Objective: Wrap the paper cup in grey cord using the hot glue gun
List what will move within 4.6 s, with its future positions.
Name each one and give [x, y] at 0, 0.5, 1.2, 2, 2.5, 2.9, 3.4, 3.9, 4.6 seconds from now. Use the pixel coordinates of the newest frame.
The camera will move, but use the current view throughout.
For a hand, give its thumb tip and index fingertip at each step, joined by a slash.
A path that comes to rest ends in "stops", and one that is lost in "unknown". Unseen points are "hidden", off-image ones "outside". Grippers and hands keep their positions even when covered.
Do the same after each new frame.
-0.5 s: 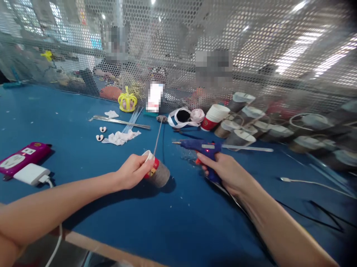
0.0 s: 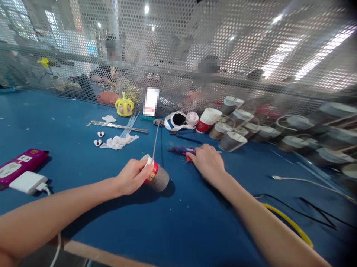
red paper cup partly wrapped in grey cord: [156, 174] [156, 177] [157, 176] [158, 178] [158, 177] [157, 177] [152, 161] [148, 163] [151, 172]
blue hot glue gun: [187, 152] [193, 158] stops
grey cord: [156, 141] [159, 146] [167, 147] [162, 146] [160, 146] [158, 147] [154, 139] stops
left hand: [152, 163]/[149, 178] [154, 166]/[146, 179] [154, 163]/[154, 173] [152, 167]/[148, 179] [151, 170]/[144, 183] [150, 173]/[142, 184] [145, 154]/[150, 161] [148, 149]/[149, 162] [152, 159]/[150, 172]
right hand: [183, 152]/[195, 159] [156, 149]/[157, 153] [168, 143]/[170, 149] [161, 151]/[162, 157] [157, 154]/[159, 160] [155, 157]/[157, 162] [161, 147]/[149, 155] [153, 157]/[149, 150] [191, 131]/[192, 141]

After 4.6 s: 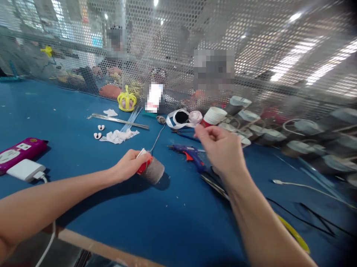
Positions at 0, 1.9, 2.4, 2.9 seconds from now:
blue hot glue gun: [191, 154] hidden [188, 181] [188, 182]

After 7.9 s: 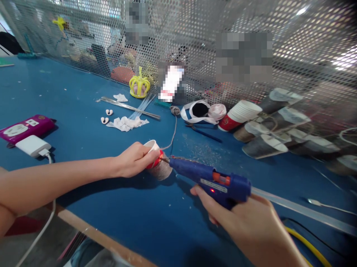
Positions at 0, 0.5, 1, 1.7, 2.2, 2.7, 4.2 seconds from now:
blue hot glue gun: [212, 180] [209, 177] [212, 181] [208, 185] [205, 189] [199, 194] [208, 173]
left hand: [158, 150]/[142, 164] [159, 151]/[143, 166] [158, 152]/[144, 167] [159, 151]/[143, 164] [158, 151]/[150, 166] [158, 151]/[148, 166] [158, 152]/[142, 164]

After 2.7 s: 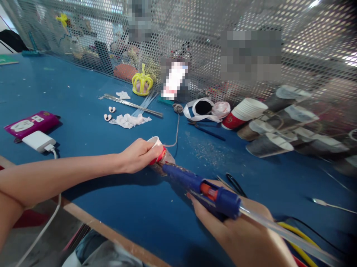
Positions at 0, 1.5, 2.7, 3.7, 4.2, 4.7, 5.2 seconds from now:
blue hot glue gun: [203, 190] [213, 169] [214, 171] [215, 176] [224, 170] [225, 148] [235, 159]
left hand: [161, 148]/[152, 163] [161, 148]/[146, 160] [162, 148]/[146, 160] [162, 147]/[145, 161] [161, 146]/[146, 160] [160, 146]/[144, 157] [163, 152]/[147, 164]
right hand: [200, 193]/[189, 189] [198, 177]/[196, 184] [199, 178]/[199, 188] [199, 183]/[200, 196] [202, 180]/[209, 185] [216, 148]/[223, 159] [179, 135]/[172, 150]

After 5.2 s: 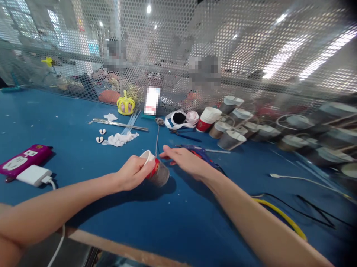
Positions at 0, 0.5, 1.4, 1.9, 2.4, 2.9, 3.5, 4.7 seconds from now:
red paper cup partly wrapped in grey cord: [156, 169] [157, 173] [158, 176] [160, 176] [160, 177] [161, 177] [160, 178] [152, 160]
grey cord: [157, 140] [158, 147] [162, 150] [160, 152] [158, 152] [159, 151] [157, 152] [159, 147]
left hand: [153, 162]/[142, 175] [155, 170]/[147, 183] [157, 162]/[154, 173] [156, 165]/[149, 177] [156, 167]/[144, 179] [154, 168]/[142, 180] [154, 169]/[141, 182] [149, 153]/[157, 155]
right hand: [164, 146]/[161, 159] [157, 154]/[157, 158] [166, 152]/[167, 150] [163, 155]/[164, 153] [161, 158]/[160, 156] [160, 159]/[160, 158] [157, 160]/[157, 159] [154, 165]/[157, 149]

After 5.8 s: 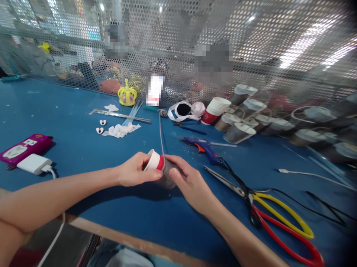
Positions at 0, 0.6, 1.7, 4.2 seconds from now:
red paper cup partly wrapped in grey cord: [161, 168] [159, 173] [155, 162] [156, 162]
blue hot glue gun: [203, 148] [203, 148] [209, 147] [201, 171]
left hand: [163, 175]/[155, 177] [162, 162]/[151, 173] [154, 154]/[141, 166] [154, 154]/[143, 166]
right hand: [169, 167]/[162, 158] [184, 150]/[178, 149] [197, 157]/[194, 160] [194, 178]/[191, 185]

